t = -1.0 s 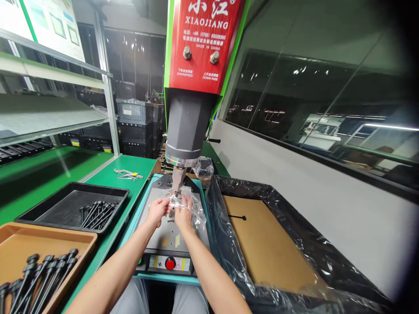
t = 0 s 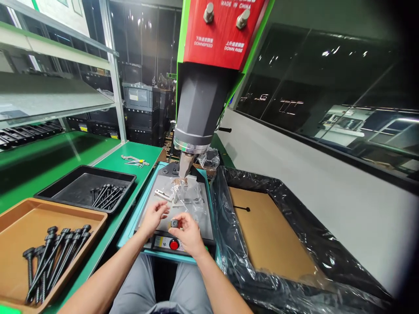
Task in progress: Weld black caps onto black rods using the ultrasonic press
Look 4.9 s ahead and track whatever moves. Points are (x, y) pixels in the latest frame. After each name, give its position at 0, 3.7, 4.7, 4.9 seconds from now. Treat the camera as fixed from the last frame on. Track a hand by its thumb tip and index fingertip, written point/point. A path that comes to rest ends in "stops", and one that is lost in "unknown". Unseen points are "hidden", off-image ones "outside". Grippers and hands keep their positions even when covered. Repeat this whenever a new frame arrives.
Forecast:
black rod with cap: (175, 224) (193, 252) (178, 238) (178, 239)
left hand: (168, 204)/(169, 203) (171, 239)/(174, 231) (176, 236)/(179, 235) (178, 236)/(178, 236)
right hand: (168, 230)/(174, 220) (197, 257)/(192, 240) (181, 239)/(178, 239) (180, 239)/(178, 240)

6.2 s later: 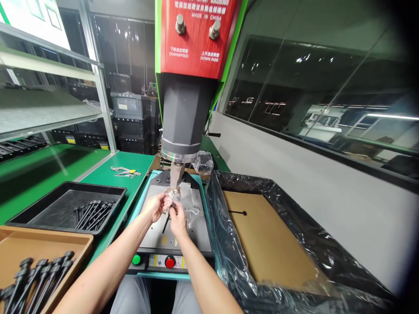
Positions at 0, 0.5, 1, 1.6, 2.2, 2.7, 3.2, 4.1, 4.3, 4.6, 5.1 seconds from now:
black rod with cap: (167, 220) (173, 204) (172, 199) stops
clear plastic film: (183, 204) (186, 197) (183, 195) (181, 202) (178, 205) stops
left hand: (166, 194)/(168, 195) (167, 193)/(169, 193) (167, 193)/(168, 194) (166, 200)/(168, 201) (166, 202)/(167, 206) (139, 252)/(136, 259) (143, 258)/(139, 265) (150, 274)/(145, 284) (154, 276)/(150, 284) (152, 282)/(149, 289) (150, 288)/(147, 295)
right hand: (171, 207)/(170, 201) (174, 192)/(176, 188) (174, 189)/(174, 188) (177, 219)/(180, 209) (190, 244)/(188, 235) (210, 271)/(210, 273) (202, 263)/(204, 270) (183, 265)/(183, 271) (162, 246)/(159, 241) (158, 219)/(157, 211) (174, 195)/(176, 189)

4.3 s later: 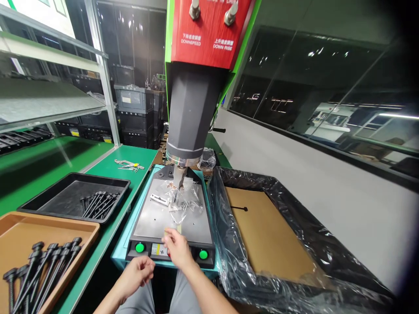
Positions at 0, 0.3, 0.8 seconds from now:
left hand: (157, 263)/(153, 270) (155, 268)/(152, 275) (154, 274)/(151, 280)
right hand: (165, 236)/(162, 232) (161, 211)/(161, 203) (177, 188)/(179, 183)

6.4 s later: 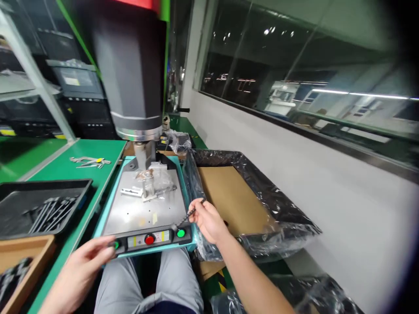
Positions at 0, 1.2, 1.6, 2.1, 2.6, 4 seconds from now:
black rod with cap: (189, 215) (147, 238) (142, 244) (142, 246) (142, 247) (144, 189)
left hand: (117, 244)/(114, 240) (133, 241)/(141, 235) (129, 239)/(130, 238) (137, 249)/(141, 236) (139, 250)/(142, 239) (142, 179)/(141, 182)
right hand: (196, 202)/(194, 205) (158, 230)/(161, 232) (151, 247)/(153, 244) (149, 249)/(145, 257) (151, 252)/(142, 247) (136, 196)/(134, 198)

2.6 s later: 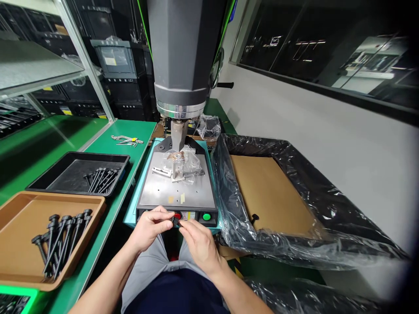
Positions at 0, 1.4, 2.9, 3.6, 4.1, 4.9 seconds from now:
black rod with cap: (176, 222) (175, 169) (178, 165) (174, 163) stops
left hand: (173, 224)/(175, 215) (174, 160)/(173, 162) (175, 161)/(171, 168) (160, 160)/(161, 163) (160, 161)/(159, 163) (161, 188)/(160, 190)
right hand: (184, 228)/(176, 222) (167, 176)/(166, 177) (182, 162)/(187, 154) (204, 164)/(198, 163) (200, 165)/(197, 164) (189, 191)/(191, 188)

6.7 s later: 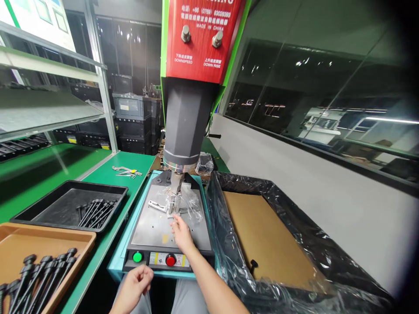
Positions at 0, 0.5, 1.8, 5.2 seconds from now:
black rod with cap: (174, 202) (176, 198) (165, 252) outside
left hand: (155, 271)/(151, 280) (150, 280)/(148, 289) (163, 266)/(166, 265) (161, 263)/(162, 256)
right hand: (173, 222)/(172, 216) (176, 201)/(181, 192) (163, 257)/(168, 245) outside

